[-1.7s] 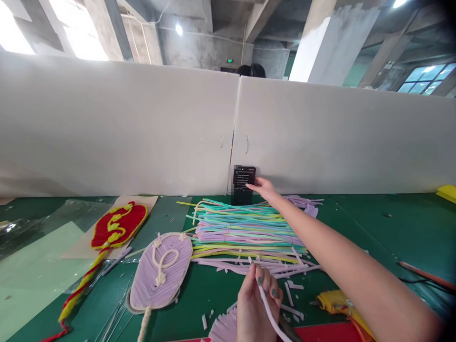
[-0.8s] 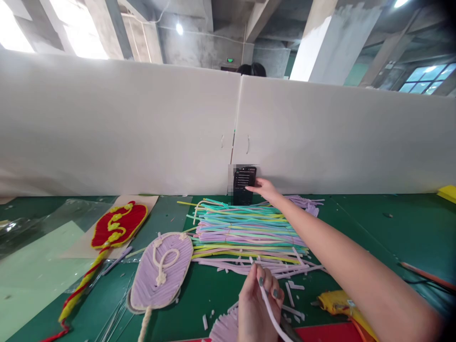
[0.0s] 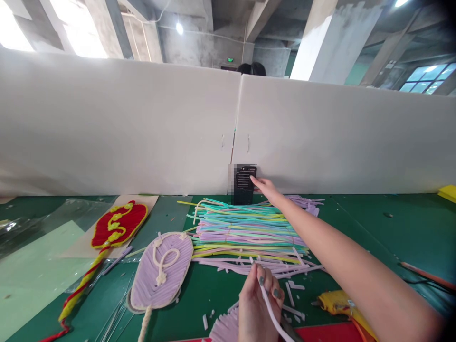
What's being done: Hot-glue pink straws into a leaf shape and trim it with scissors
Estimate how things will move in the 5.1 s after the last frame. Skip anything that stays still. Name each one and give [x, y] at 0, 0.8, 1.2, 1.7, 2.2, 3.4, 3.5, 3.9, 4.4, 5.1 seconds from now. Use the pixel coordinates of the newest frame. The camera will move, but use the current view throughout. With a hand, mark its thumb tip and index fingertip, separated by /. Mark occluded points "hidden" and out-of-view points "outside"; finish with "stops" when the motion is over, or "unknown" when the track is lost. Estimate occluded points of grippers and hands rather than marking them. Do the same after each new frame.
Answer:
pale pink fuzzy straw (pipe cleaner): [273, 316] [272, 315] [273, 315] [273, 316] [273, 316] [290, 290] [289, 266] [297, 292] outside outside
left hand: [255, 264]/[258, 283] [256, 264]/[260, 282] [258, 265]/[259, 282] [257, 264]/[260, 280] [257, 265]/[260, 281] [261, 261]/[263, 267] [262, 262]/[264, 264] [270, 304]/[267, 294] outside outside
right hand: [249, 179]/[248, 178] [250, 179]/[248, 179] [250, 179]/[248, 178] [250, 184]/[248, 183] [249, 189]/[247, 186] [269, 205]/[266, 201] [278, 213]/[273, 210] [306, 302]/[286, 270] outside outside

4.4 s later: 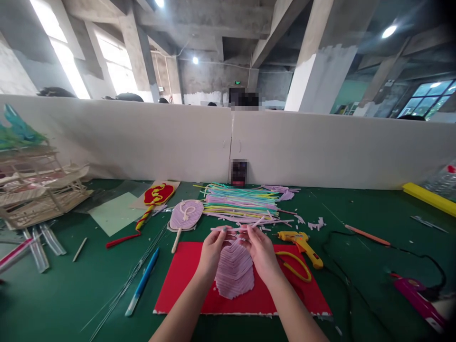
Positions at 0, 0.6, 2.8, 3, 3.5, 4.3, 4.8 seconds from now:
pale pink fuzzy straw (pipe cleaner): [239, 229] [241, 236] [249, 238] [246, 237] [239, 243] [243, 249] [246, 251]
left hand: [228, 229]/[230, 230] [236, 239]/[236, 238] unknown
right hand: [248, 227]/[242, 229] [246, 235]/[245, 233] [248, 231]/[245, 227] [249, 229]/[244, 227] [246, 238]/[240, 241] stops

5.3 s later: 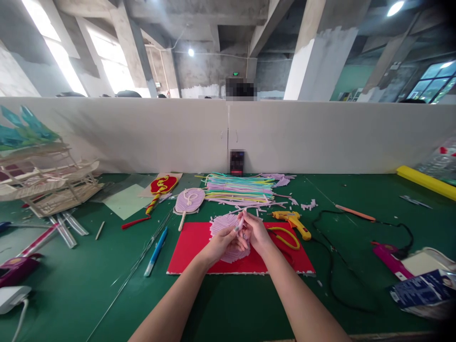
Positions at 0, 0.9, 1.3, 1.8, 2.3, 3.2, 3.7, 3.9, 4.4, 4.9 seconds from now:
left hand: [240, 229]/[243, 238] [241, 231]/[244, 239] [236, 223]/[236, 229] [237, 232]/[237, 229] [234, 233]/[235, 236] [236, 235]/[236, 240] [237, 230]/[236, 238] [237, 227]/[235, 238] [241, 231]/[238, 241] [239, 227]/[245, 244]

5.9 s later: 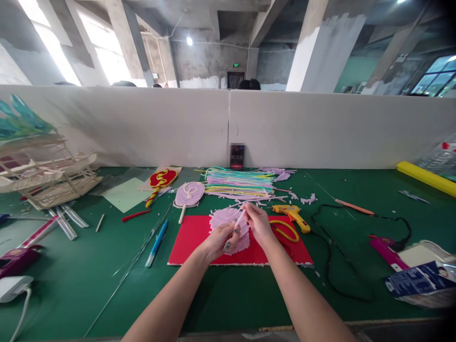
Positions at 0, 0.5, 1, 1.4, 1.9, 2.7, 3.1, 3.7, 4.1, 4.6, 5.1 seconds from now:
left hand: [237, 221]/[242, 232] [238, 218]/[236, 232] [237, 219]/[238, 233] [238, 221]/[244, 227] [237, 220]/[242, 220] [235, 218]/[241, 224] unknown
right hand: [246, 204]/[242, 210] [246, 203]/[241, 208] [245, 204]/[242, 208] [246, 203]/[242, 208] [246, 203]/[242, 208] [248, 202]/[244, 206] [249, 202]/[244, 206] [240, 207]/[236, 210] [239, 209]/[233, 210] [238, 209]/[232, 211] [238, 210]/[235, 218]

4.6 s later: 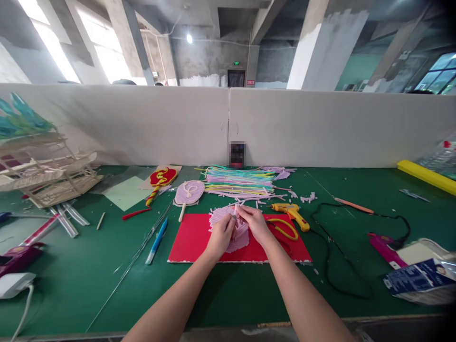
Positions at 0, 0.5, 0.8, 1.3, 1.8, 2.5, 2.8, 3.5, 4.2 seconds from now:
left hand: [237, 218]/[235, 229] [237, 217]/[233, 229] [237, 217]/[233, 229] [235, 213]/[237, 219] [237, 223]/[235, 234] [234, 220]/[234, 230] [235, 217]/[235, 224] [232, 220]/[235, 228] [232, 219]/[235, 224]
right hand: [238, 208]/[232, 209] [237, 208]/[234, 216] [237, 208]/[234, 213] [246, 201]/[242, 205] [246, 201]/[243, 204] [245, 201]/[243, 207] stops

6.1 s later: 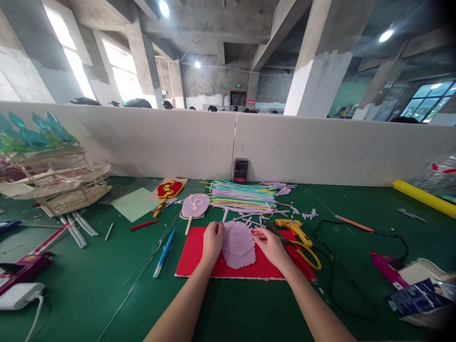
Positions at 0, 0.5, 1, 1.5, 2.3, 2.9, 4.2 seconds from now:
pale pink fuzzy straw (pipe cleaner): hidden [239, 217] [248, 229] [246, 230] [246, 228] [237, 225] [251, 229]
right hand: [255, 236]/[252, 233] [255, 228]/[252, 228] [248, 228]/[247, 233] [245, 230]/[244, 233] [245, 232]/[248, 235] [247, 230]/[250, 234] [245, 234]/[247, 236]

